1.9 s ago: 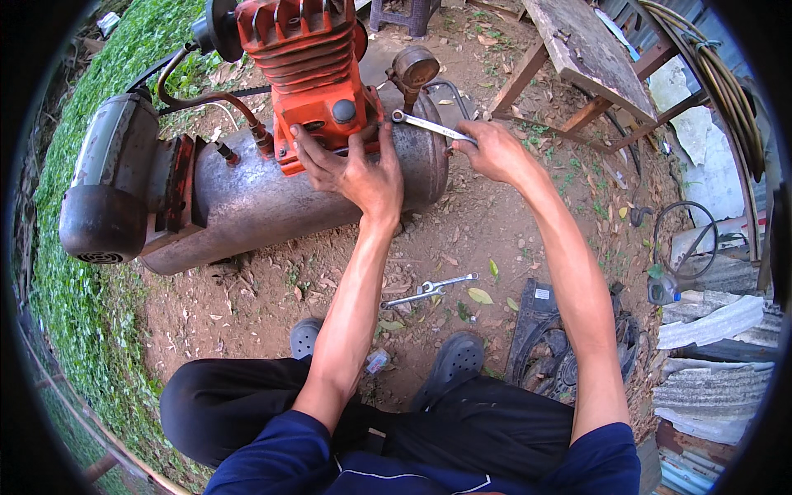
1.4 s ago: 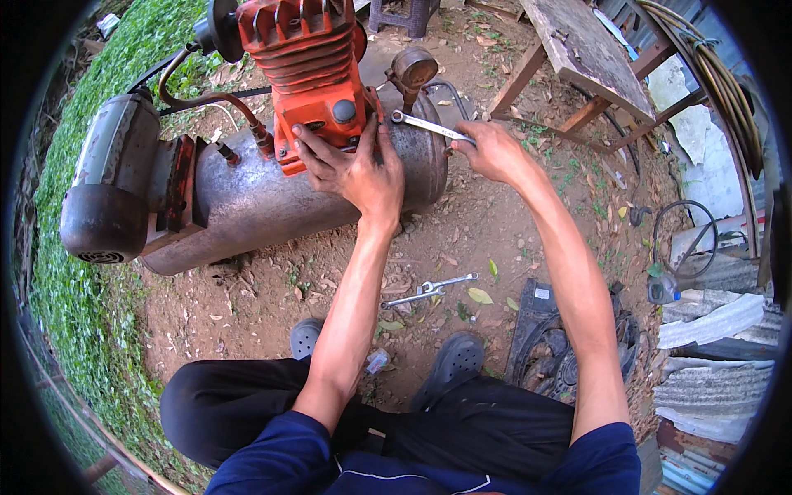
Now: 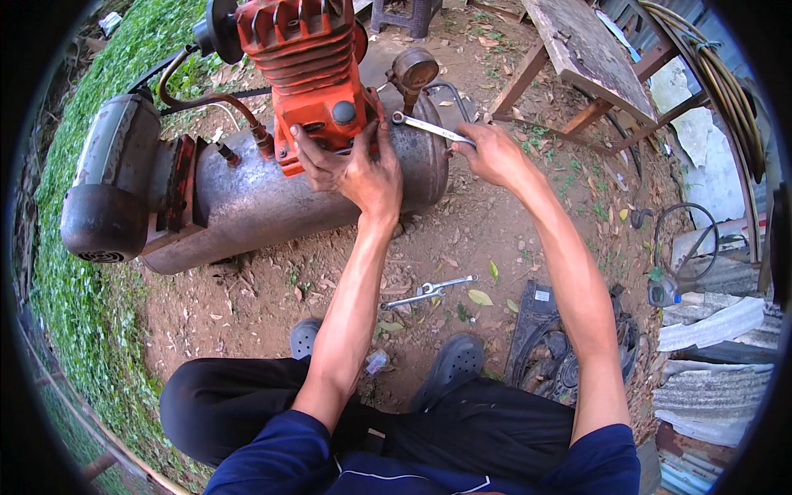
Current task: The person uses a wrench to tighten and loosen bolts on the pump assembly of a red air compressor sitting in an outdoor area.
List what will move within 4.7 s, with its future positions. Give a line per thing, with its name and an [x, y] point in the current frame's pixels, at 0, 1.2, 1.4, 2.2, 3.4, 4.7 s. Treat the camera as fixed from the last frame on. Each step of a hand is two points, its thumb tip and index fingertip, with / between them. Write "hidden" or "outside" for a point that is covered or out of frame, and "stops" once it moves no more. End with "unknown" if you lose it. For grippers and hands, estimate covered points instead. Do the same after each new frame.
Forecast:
silver combination wrench: [439, 131] [464, 128] [443, 128] [609, 60] [321, 168] [305, 210]
left hand: [384, 129]/[373, 125] [401, 162]/[398, 159] [425, 165]/[432, 175] [418, 155]/[429, 164] [260, 174]/[263, 169] [297, 139]/[291, 137]
right hand: [458, 145]/[461, 134] [459, 151]/[469, 146] [437, 171]/[435, 160] [596, 70]/[603, 72] [323, 187]/[323, 191] [281, 191]/[271, 199]

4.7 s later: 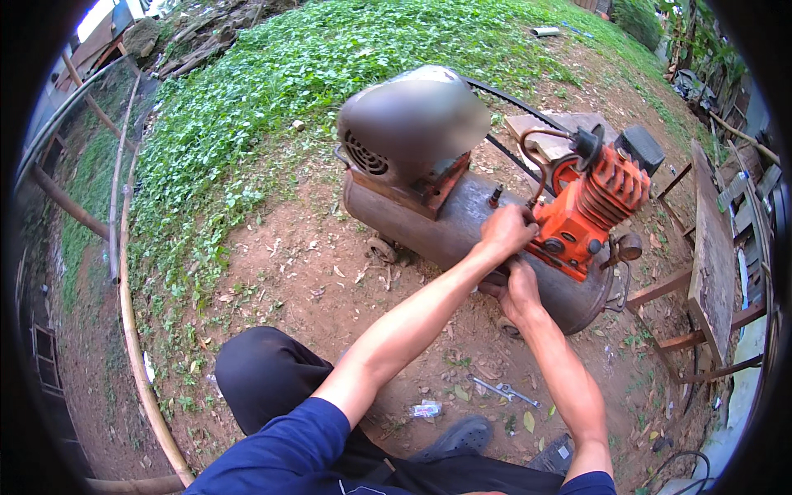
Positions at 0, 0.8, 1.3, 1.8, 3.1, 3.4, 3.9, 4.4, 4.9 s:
silver combination wrench: [510, 275] [509, 284] [537, 280] [548, 261] [506, 265] [500, 259] [499, 260] [511, 269] [540, 275]
right hand: [507, 250]/[492, 248] [525, 271]/[509, 274] [537, 270]/[529, 293] [542, 269]/[552, 277] [505, 261]/[495, 265] [499, 253]/[487, 254] [499, 254]/[489, 255] [510, 266]/[494, 273] [533, 279]/[531, 293]

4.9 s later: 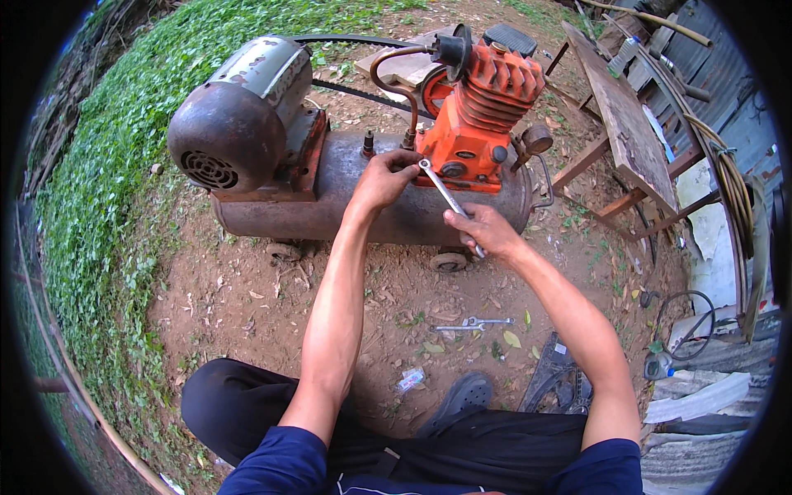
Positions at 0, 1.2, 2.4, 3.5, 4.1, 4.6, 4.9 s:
silver combination wrench: [453, 204] [414, 212] [435, 215] [460, 188] [413, 210] [416, 214] [434, 214]
right hand: [447, 212]/[451, 226] [408, 215]/[402, 220] [436, 218]/[424, 236] [471, 197]/[478, 220] [410, 216]/[400, 221] [414, 221]/[401, 231] [436, 220]/[423, 241]

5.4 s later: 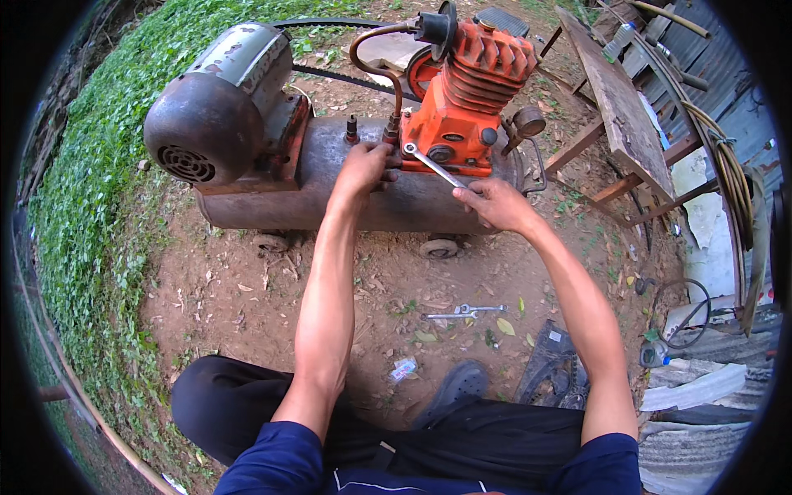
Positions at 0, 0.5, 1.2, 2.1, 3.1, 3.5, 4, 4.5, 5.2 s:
silver combination wrench: [447, 177] [448, 173] [443, 184] [402, 201] [404, 200] [436, 195] [451, 176] [433, 194] [395, 198]
left hand: [389, 149]/[395, 150] [385, 148]/[396, 151] [369, 139]/[378, 142] [387, 140]/[389, 138] [408, 158]/[405, 142] [402, 154]/[405, 142] [405, 157]/[406, 141] [395, 146]/[400, 135] [404, 149]/[404, 138]
right hand: [456, 193]/[476, 212] [458, 185]/[482, 206] [451, 193]/[450, 220] [398, 214]/[386, 226] [401, 209]/[386, 225] [434, 205]/[434, 235] [460, 193]/[482, 204] [438, 205]/[436, 229] [391, 204]/[374, 216]

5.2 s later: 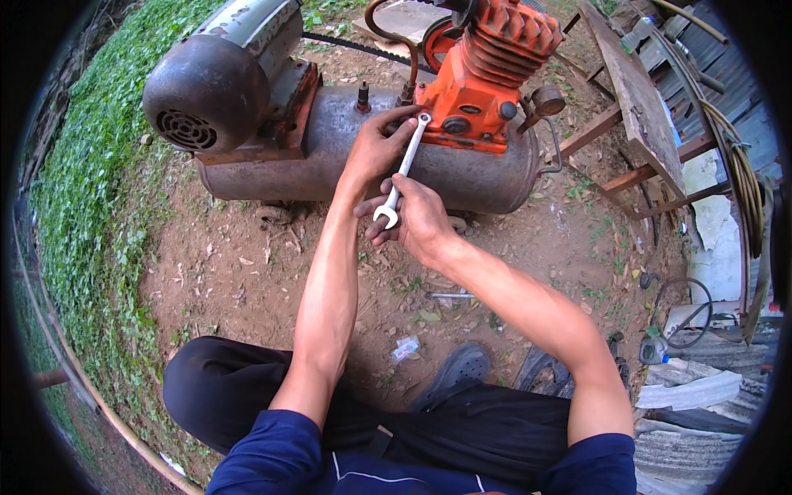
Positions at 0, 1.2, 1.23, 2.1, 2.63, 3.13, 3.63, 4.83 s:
silver combination wrench: [405, 170] [464, 150] [464, 150] [417, 174] [428, 175] [461, 149] [447, 165] [455, 167]
right hand: [401, 175]/[382, 188] [469, 168]/[493, 183] [470, 168]/[494, 183] [415, 180]/[400, 197] [426, 182]/[415, 209] [472, 162]/[489, 189] [455, 179]/[446, 202] [452, 174]/[456, 208]

